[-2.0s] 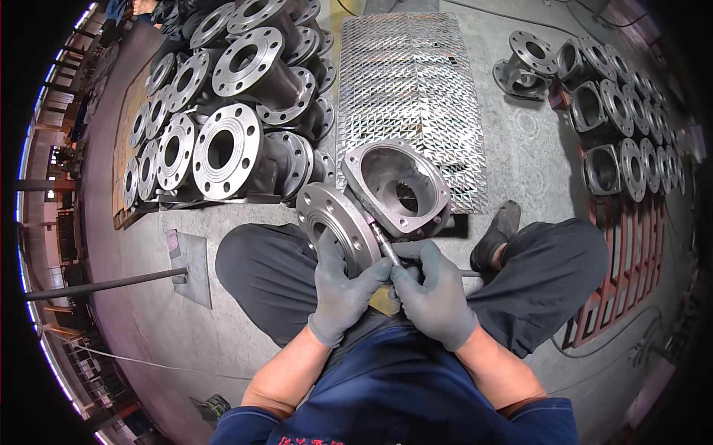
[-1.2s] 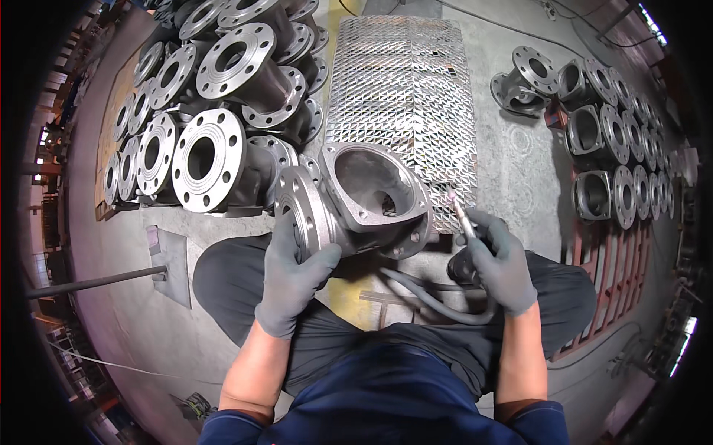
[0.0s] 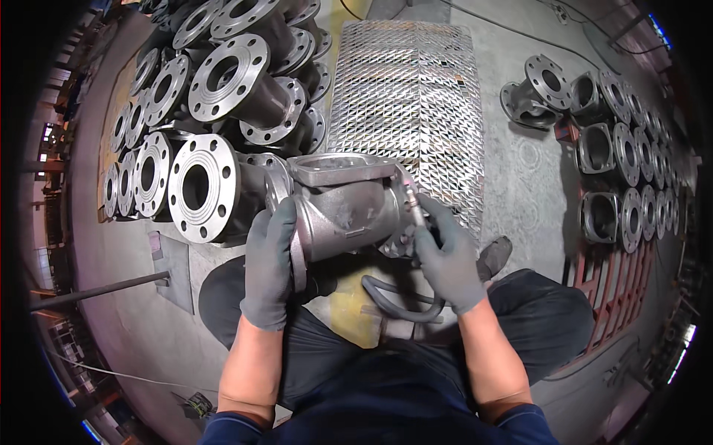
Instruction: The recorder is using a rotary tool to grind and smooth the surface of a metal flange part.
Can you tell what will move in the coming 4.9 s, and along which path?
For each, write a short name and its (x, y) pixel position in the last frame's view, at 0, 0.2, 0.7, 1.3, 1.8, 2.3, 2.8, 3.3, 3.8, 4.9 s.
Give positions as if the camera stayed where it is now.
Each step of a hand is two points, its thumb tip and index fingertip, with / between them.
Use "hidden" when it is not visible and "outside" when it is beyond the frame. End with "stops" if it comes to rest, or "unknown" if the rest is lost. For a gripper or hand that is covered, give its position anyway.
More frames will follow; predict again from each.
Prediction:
flanged metal valve body: (343, 214) (344, 210) (346, 211) (348, 206) (348, 203) (352, 208) (355, 207) (355, 206) (355, 204) (357, 235)
pink-tipped rotary grinder with hose: (418, 215) (395, 212) (388, 205) (425, 190) (421, 173) (443, 208) (416, 233) (412, 230) (383, 242) (435, 275)
left hand: (287, 198)/(299, 223) (286, 194)/(301, 217) (286, 195)/(306, 208) (301, 185)/(309, 211) (303, 185)/(312, 203) (323, 208)/(320, 202) (332, 216)/(323, 185) (332, 216)/(319, 186) (340, 229)/(320, 191) (333, 270)/(318, 226)
right hand: (418, 231)/(420, 202) (396, 227)/(398, 197) (396, 217)/(395, 190) (438, 193)/(426, 180) (430, 175)/(421, 168) (446, 218)/(439, 199) (413, 243)/(417, 210) (410, 242)/(411, 208) (384, 258)/(384, 216) (436, 288)/(437, 255)

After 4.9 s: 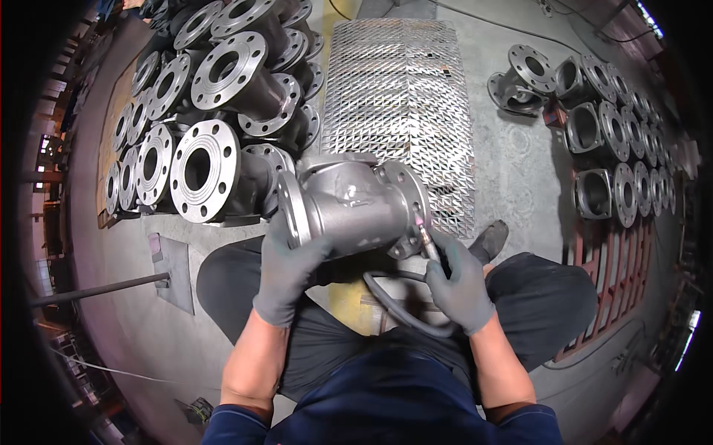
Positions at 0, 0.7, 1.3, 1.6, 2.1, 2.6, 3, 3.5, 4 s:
flanged metal valve body: (352, 209) (347, 214) (350, 238) (352, 243) (357, 249) (362, 253) (363, 255) (366, 257) (363, 211)
pink-tipped rotary grinder with hose: (431, 249) (420, 250) (354, 214) (347, 213) (355, 195) (368, 222) (368, 227) (373, 226) (462, 217)
left hand: (330, 242)/(315, 203) (323, 258)/(307, 224) (353, 302)/(328, 244) (366, 309)/(348, 259) (378, 316)/(364, 274) (384, 325)/(362, 272) (380, 326)/(362, 279) (382, 323)/(367, 280) (353, 254)/(329, 215)
right hand: (432, 262)/(431, 229) (425, 261)/(417, 230) (384, 241)/(373, 219) (367, 235)/(366, 227) (380, 233)/(388, 227) (378, 261)/(372, 245) (382, 254)/(377, 253) (386, 258)/(382, 253) (470, 242)/(464, 204)

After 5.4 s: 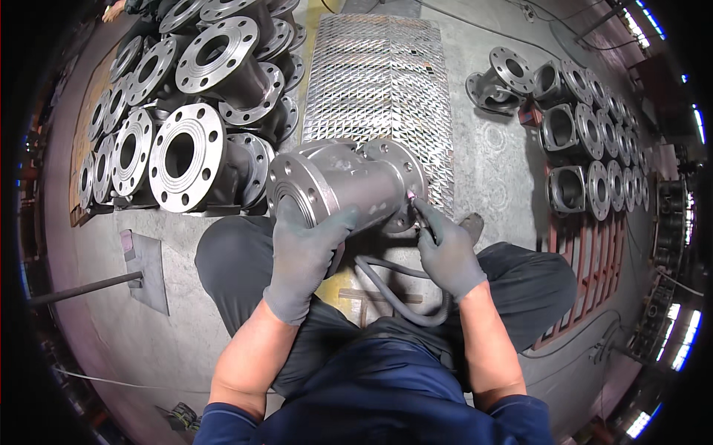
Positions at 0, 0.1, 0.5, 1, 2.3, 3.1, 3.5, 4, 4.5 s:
flanged metal valve body: (348, 191) (347, 191) (346, 181) (354, 170) (348, 172) stops
pink-tipped rotary grinder with hose: (424, 221) (425, 220) (417, 221) (405, 206) (407, 204) (405, 202) (404, 204) (380, 208) (383, 209)
left hand: (349, 216)/(334, 191) (352, 218)/(334, 189) (352, 218)/(325, 181) (357, 197)/(336, 171) (352, 199)/(330, 177) (355, 199)/(329, 184) (353, 242)/(307, 181) (346, 237)/(301, 180) (342, 238)/(303, 175)
right hand: (426, 231)/(419, 200) (429, 233)/(422, 202) (419, 233)/(415, 200) (404, 213)/(401, 183) (408, 212)/(402, 182) (412, 211)/(407, 180) (405, 214)/(402, 180) (380, 224)/(384, 187) (382, 221)/(386, 186)

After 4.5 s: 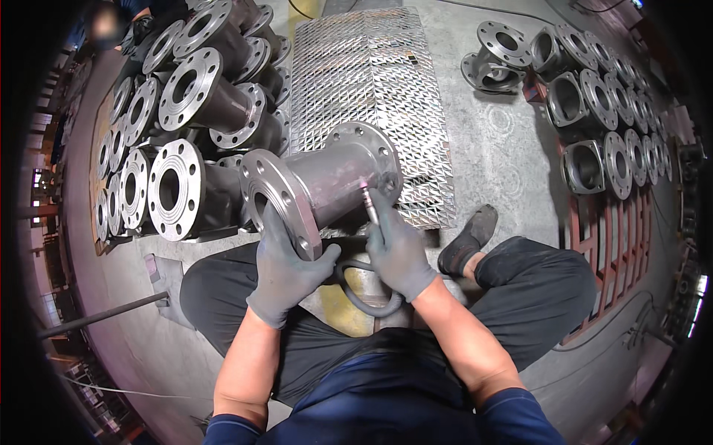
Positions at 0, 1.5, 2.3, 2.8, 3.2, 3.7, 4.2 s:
pink-tipped rotary grinder with hose: (373, 216) (377, 210) (360, 216) (370, 193) (369, 190) (372, 195) (363, 222)
right hand: (373, 228)/(374, 191) (379, 225)/(373, 183) (364, 235)/(358, 191) (380, 207)/(359, 168) (376, 205)/(350, 173) (380, 213)/(359, 173) (368, 232)/(360, 191)

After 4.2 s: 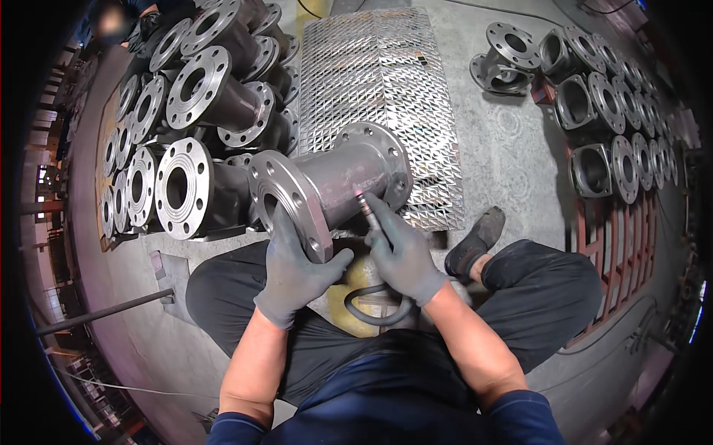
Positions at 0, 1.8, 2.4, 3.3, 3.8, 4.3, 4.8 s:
flanged metal valve body: (331, 187) (327, 196) (325, 219) stops
pink-tipped rotary grinder with hose: (373, 222) (437, 195) (415, 217) (397, 230) (393, 219) (387, 212) (391, 221)
left hand: (345, 255)/(294, 193) (323, 236)/(293, 195) (312, 237)/(293, 210) (320, 219)/(304, 208) (315, 218)/(299, 203) stops
right hand: (377, 233)/(371, 192) (436, 210)/(434, 172) (420, 233)/(411, 195) (397, 242)/(396, 206) (396, 228)/(393, 196) (394, 222)/(380, 188) (396, 229)/(386, 194)

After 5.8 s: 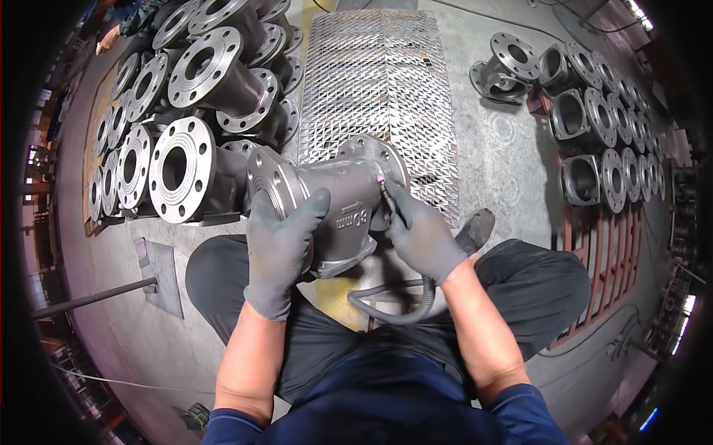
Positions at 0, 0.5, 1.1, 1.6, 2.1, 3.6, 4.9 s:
flanged metal valve body: (332, 201) (331, 190) (327, 188) (329, 188) (329, 189) (318, 192) (315, 195)
pink-tipped rotary grinder with hose: (391, 205) (421, 214) (407, 208) (406, 213) (397, 210) (377, 234) (375, 238)
left hand: (322, 191)/(306, 183) (338, 221)/(298, 181) (342, 215)/(305, 179) (338, 216)/(303, 181) (333, 214)/(297, 181) (246, 158)/(265, 172) (249, 167)/(263, 173)
right hand: (396, 218)/(385, 184) (426, 229)/(417, 193) (407, 219)/(400, 187) (413, 219)/(405, 186) (403, 219)/(394, 188) (385, 241)/(375, 226) (386, 243)/(378, 229)

